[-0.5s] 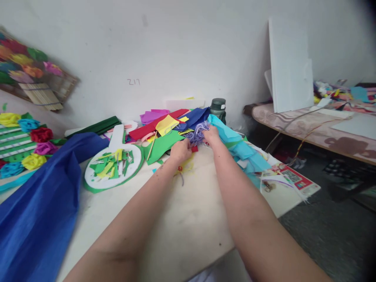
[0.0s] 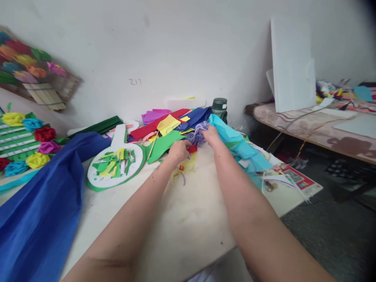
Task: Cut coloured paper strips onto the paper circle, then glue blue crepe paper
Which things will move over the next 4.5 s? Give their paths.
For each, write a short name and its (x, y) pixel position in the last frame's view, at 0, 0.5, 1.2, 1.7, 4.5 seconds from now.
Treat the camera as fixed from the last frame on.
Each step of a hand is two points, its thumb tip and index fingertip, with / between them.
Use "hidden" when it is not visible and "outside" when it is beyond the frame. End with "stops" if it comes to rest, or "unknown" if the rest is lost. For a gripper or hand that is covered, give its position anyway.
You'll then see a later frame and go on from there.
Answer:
purple yarn bundle: (199, 134) (194, 139) (193, 140) (192, 139) (193, 135)
red paper piece: (193, 149) (193, 149) (193, 149) (193, 149) (200, 143)
left hand: (186, 153)/(191, 146) (187, 150)/(191, 149) (185, 151)/(190, 147) (181, 149)/(183, 145) (199, 159)/(201, 159)
right hand: (199, 129)/(200, 127) (195, 146)/(195, 139) (195, 145)/(194, 141) (195, 148)/(194, 142) (197, 137)/(197, 135)

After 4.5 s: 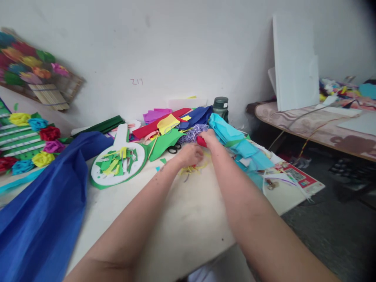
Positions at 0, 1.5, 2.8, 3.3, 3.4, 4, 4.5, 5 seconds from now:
purple yarn bundle: (194, 134) (194, 133) (193, 138) (196, 137) (194, 137) (188, 142) (192, 146) (192, 146)
red paper piece: (201, 141) (200, 139) (163, 123) hidden hidden hidden hidden hidden
bunch of yellow and mixed paper scraps: (193, 168) (193, 168) (193, 168) (193, 168) (181, 174) (175, 183) (172, 180) (161, 176)
right hand: (198, 136)/(198, 134) (197, 133)/(197, 131) (194, 140)/(196, 137) (196, 137)/(197, 134) (196, 137)/(198, 134) (193, 146)/(198, 135) (178, 155)/(180, 158) (164, 152)/(161, 154)

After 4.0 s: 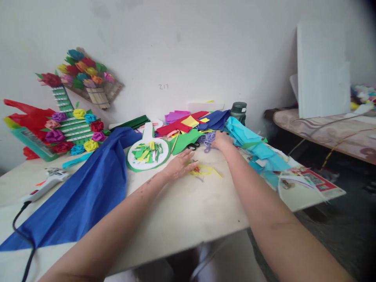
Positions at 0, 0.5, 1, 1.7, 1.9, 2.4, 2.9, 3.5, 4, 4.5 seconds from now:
bunch of yellow and mixed paper scraps: (201, 170) (196, 169) (186, 165) (186, 170) (185, 168) (184, 170) (184, 170) (184, 170) (181, 169) (180, 169)
left hand: (198, 166)/(196, 154) (198, 183)/(189, 154) (194, 174)/(189, 151) (181, 161)/(184, 159) (179, 160)/(183, 158) (184, 158)/(181, 159) (181, 158)/(178, 163) (176, 162)/(178, 162) (180, 174)/(174, 172) (177, 168)/(175, 169)
right hand: (212, 144)/(217, 135) (200, 150)/(199, 154) (188, 146)/(184, 148) (186, 164)/(186, 159) (192, 166)/(190, 165) (187, 156)/(184, 158) (181, 160)/(185, 165) (186, 162)/(183, 159) (184, 168)/(185, 169) (181, 165)/(182, 166)

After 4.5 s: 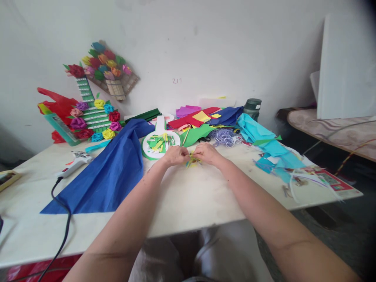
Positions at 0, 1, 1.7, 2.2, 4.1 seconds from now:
bunch of yellow and mixed paper scraps: (192, 159) (190, 160) (191, 160) (191, 158) (178, 132)
left hand: (189, 157)/(187, 159) (188, 156)/(187, 157) (190, 153)/(188, 156) (188, 155)/(187, 157) (145, 126)/(152, 129)
right hand: (193, 156)/(193, 157) (192, 161)/(192, 160) (194, 154)/(193, 156) (195, 152)/(191, 151) (180, 135)/(183, 139)

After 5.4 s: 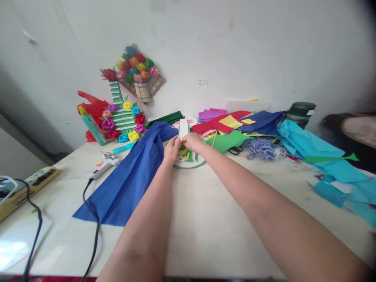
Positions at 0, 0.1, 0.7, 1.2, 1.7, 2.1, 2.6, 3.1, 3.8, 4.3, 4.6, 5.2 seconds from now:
light blue crepe paper: (310, 146) (310, 146) (310, 146) (310, 146) (310, 146) (310, 146) (310, 146) (310, 146) (310, 146) (310, 146) (305, 142) (294, 141)
left hand: (178, 140)/(177, 136) (179, 142)/(178, 137) (179, 141)/(179, 137) (179, 143)/(181, 136) (182, 137)/(187, 133) (172, 138)/(177, 135) (178, 137)/(182, 138) (187, 134)/(189, 140) (251, 155)/(249, 153) (274, 170)/(277, 164) (273, 170)/(276, 164) (289, 147)/(280, 153)
right hand: (182, 144)/(182, 144) (182, 143)/(182, 145) (193, 136)/(191, 136) (236, 171)/(237, 167) (226, 160)/(224, 160) (193, 138)/(191, 139) (189, 135)/(187, 136) (212, 132)/(211, 138) (246, 153)/(238, 150) (326, 141)/(332, 136) (324, 150)/(324, 149) (284, 160)/(278, 154)

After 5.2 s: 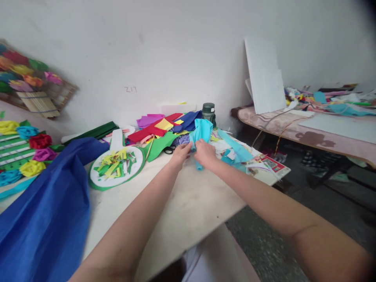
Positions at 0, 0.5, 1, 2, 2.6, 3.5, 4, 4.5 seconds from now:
light blue crepe paper: (201, 135) (193, 142) (185, 132) (166, 120) stops
left hand: (194, 141)/(194, 146) (190, 141)/(187, 144) (181, 137)/(183, 137) (181, 149)/(180, 154) (191, 145)/(192, 144) (191, 150)/(192, 151) (185, 147)/(187, 148) (183, 148)/(185, 148)
right hand: (198, 151)/(195, 147) (195, 138)/(198, 134) (189, 123)/(189, 123) (170, 116)/(175, 114) (205, 147)/(203, 143) (205, 147)/(205, 143) (201, 148)/(204, 142) (207, 143)/(209, 144)

